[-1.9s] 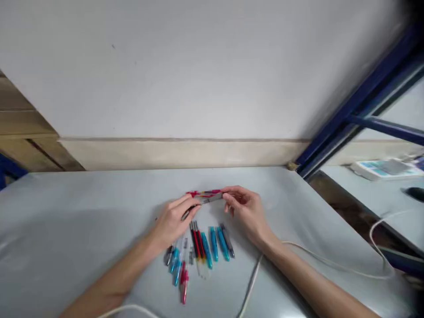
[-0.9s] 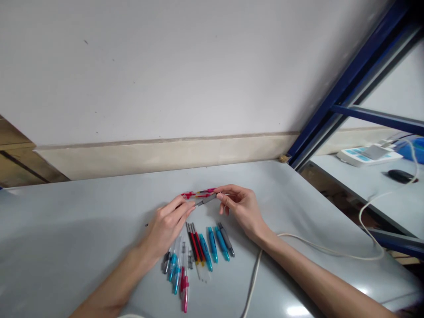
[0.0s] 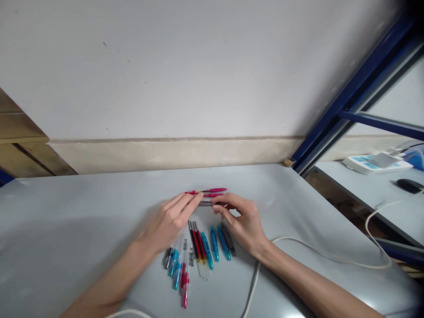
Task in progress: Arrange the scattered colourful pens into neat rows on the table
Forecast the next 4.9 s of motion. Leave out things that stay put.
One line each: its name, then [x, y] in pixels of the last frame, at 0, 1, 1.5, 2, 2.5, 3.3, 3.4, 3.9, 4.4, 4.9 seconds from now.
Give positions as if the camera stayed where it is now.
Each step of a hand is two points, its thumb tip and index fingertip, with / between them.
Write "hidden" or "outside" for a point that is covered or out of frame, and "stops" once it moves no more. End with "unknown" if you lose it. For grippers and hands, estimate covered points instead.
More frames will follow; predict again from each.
left hand: [189, 208]/[203, 198] [190, 206]/[193, 204] [190, 206]/[193, 203] [192, 205]/[193, 205] [199, 212]/[201, 205] [194, 206]/[192, 206] [192, 204]/[191, 204] [186, 204]/[191, 202] [186, 203]/[187, 206] [182, 197]/[177, 207]
right hand: [214, 204]/[209, 203] [215, 200]/[212, 202] [216, 199]/[214, 205] [215, 199]/[215, 204] [217, 201]/[215, 201] [220, 194]/[221, 206] [221, 195]/[220, 203] [221, 202]/[219, 202] stops

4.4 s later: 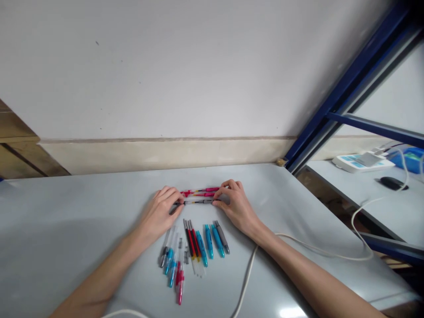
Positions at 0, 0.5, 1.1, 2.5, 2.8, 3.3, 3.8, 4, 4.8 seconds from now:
clear pen barrel with grey clip: [165, 251] [165, 251] [165, 251] [176, 202] hidden hidden hidden hidden [180, 210]
left hand: [182, 202]/[183, 205] [178, 196]/[173, 206] [171, 219]/[163, 233] [178, 198]/[182, 200] [178, 197]/[180, 201] [179, 198]/[182, 203] [181, 200]/[183, 205] [177, 207]/[186, 205] [189, 206]/[196, 201]
right hand: [215, 201]/[214, 201] [214, 202]/[211, 201] [218, 199]/[211, 201] [201, 220]/[195, 213] [187, 254]/[187, 240] [188, 254]/[185, 245] [191, 252]/[191, 249] [191, 240]/[195, 239] [193, 227]/[196, 229]

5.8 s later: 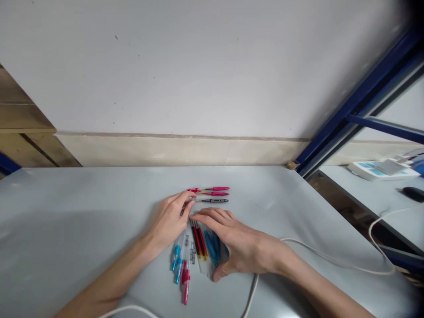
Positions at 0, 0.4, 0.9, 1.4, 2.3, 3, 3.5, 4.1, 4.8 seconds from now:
clear pen barrel with grey clip: [186, 207] [186, 205] [186, 204] [188, 207] [186, 210] [195, 208] [185, 196] [188, 200] [194, 205]
red ink refill: [201, 242] [201, 242] [213, 224] [224, 206] [208, 198] [205, 202] [188, 195] [191, 198] [198, 202]
left hand: [193, 201]/[198, 199] [192, 200]/[197, 199] [190, 201]/[195, 200] [194, 203]/[196, 201] [199, 206]/[203, 203] [192, 207]/[205, 206] [185, 195]/[186, 206] [189, 198]/[189, 209] [194, 202]/[193, 213]
right hand: [214, 283]/[190, 219] [204, 229]/[206, 229] [199, 220]/[201, 225] [222, 185]/[222, 198] [219, 191]/[217, 195] [211, 200]/[214, 212] [192, 243]/[191, 228] [195, 251]/[189, 244] [215, 196]/[217, 193]

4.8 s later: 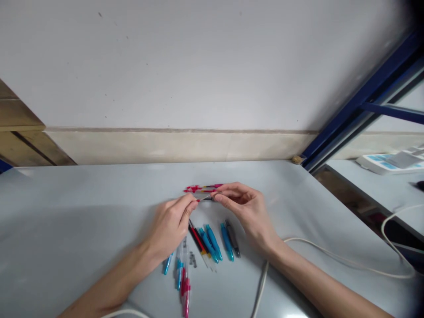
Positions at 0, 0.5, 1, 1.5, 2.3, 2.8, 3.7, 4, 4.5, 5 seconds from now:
clear pen barrel with grey clip: [193, 204] [198, 207] [181, 215] [176, 215] [177, 213] [176, 211] [194, 200] [205, 209] [202, 207] [198, 206]
grey pen grip section: [233, 238] [233, 238] [233, 238] [234, 243] [217, 199] [212, 200] [212, 198] [218, 210] [213, 207] [211, 205]
red ink refill: [198, 201] [202, 205] [207, 211] hidden hidden hidden hidden hidden hidden hidden
left hand: [194, 201]/[193, 213] [198, 206]/[198, 216] [202, 209]/[200, 217] [201, 209]/[204, 211] [198, 207]/[201, 212] [198, 207]/[199, 211] [192, 202]/[194, 198] [205, 211]/[209, 203] [202, 208]/[206, 201] [197, 207]/[201, 205]
right hand: [217, 194]/[218, 191] [209, 203]/[210, 201] [216, 206]/[210, 224] [233, 263]/[218, 223] [225, 187]/[219, 196] [218, 194]/[213, 197] [217, 202]/[212, 201] [221, 198]/[232, 223] [213, 206]/[225, 222] [216, 204]/[219, 216]

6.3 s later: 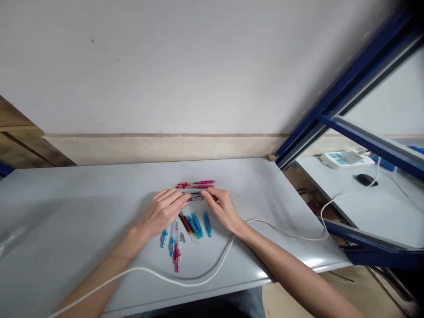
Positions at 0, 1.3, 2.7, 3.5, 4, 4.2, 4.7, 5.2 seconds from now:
clear pen barrel with blue clip: [165, 236] [165, 236] [168, 236] [169, 189] [171, 194] [171, 195] [177, 201] [180, 200]
black ink refill: [187, 224] [187, 224] [187, 224] hidden hidden hidden [209, 198] [200, 191]
left hand: [186, 202]/[192, 198] [186, 199]/[189, 197] [173, 217]/[174, 210] [173, 192]/[184, 184] [174, 193]/[183, 186] [174, 190]/[180, 185] [181, 195]/[182, 197] [184, 200]/[187, 201]
right hand: [203, 191]/[206, 206] [208, 199]/[208, 197] [193, 215]/[191, 215] [188, 221]/[189, 218] [188, 211]/[186, 212] [188, 209]/[190, 212] [206, 182]/[206, 190] [207, 182]/[207, 186]

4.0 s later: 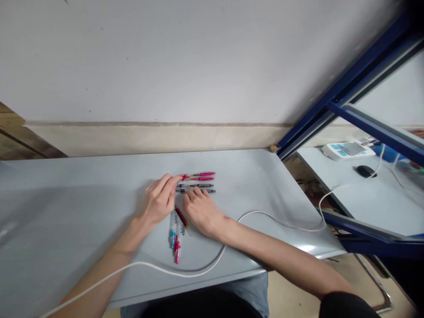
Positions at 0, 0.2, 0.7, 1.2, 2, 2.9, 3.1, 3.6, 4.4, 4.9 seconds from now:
clear pen barrel with blue clip: [169, 188] [169, 189] [175, 195] [179, 194] [178, 195] [168, 189] [174, 189] [176, 191] [181, 194] [173, 200]
black ink refill: hidden hidden [209, 192] [200, 185] [187, 192] hidden hidden hidden [187, 191] hidden
left hand: [173, 186]/[182, 179] [172, 184]/[179, 178] [180, 189]/[180, 190] [183, 193]/[186, 195] [183, 195]/[188, 190] [172, 186]/[175, 188] [176, 188]/[179, 188] [178, 189]/[180, 190] [184, 194]/[187, 195] [192, 202]/[192, 197]
right hand: [187, 204]/[186, 205] [187, 202]/[189, 205] [206, 175]/[206, 183] [207, 175]/[207, 179] [193, 192]/[194, 194] [182, 234]/[181, 228] [183, 240]/[183, 226] [185, 233]/[185, 233] [198, 188]/[196, 188] [193, 197]/[193, 197]

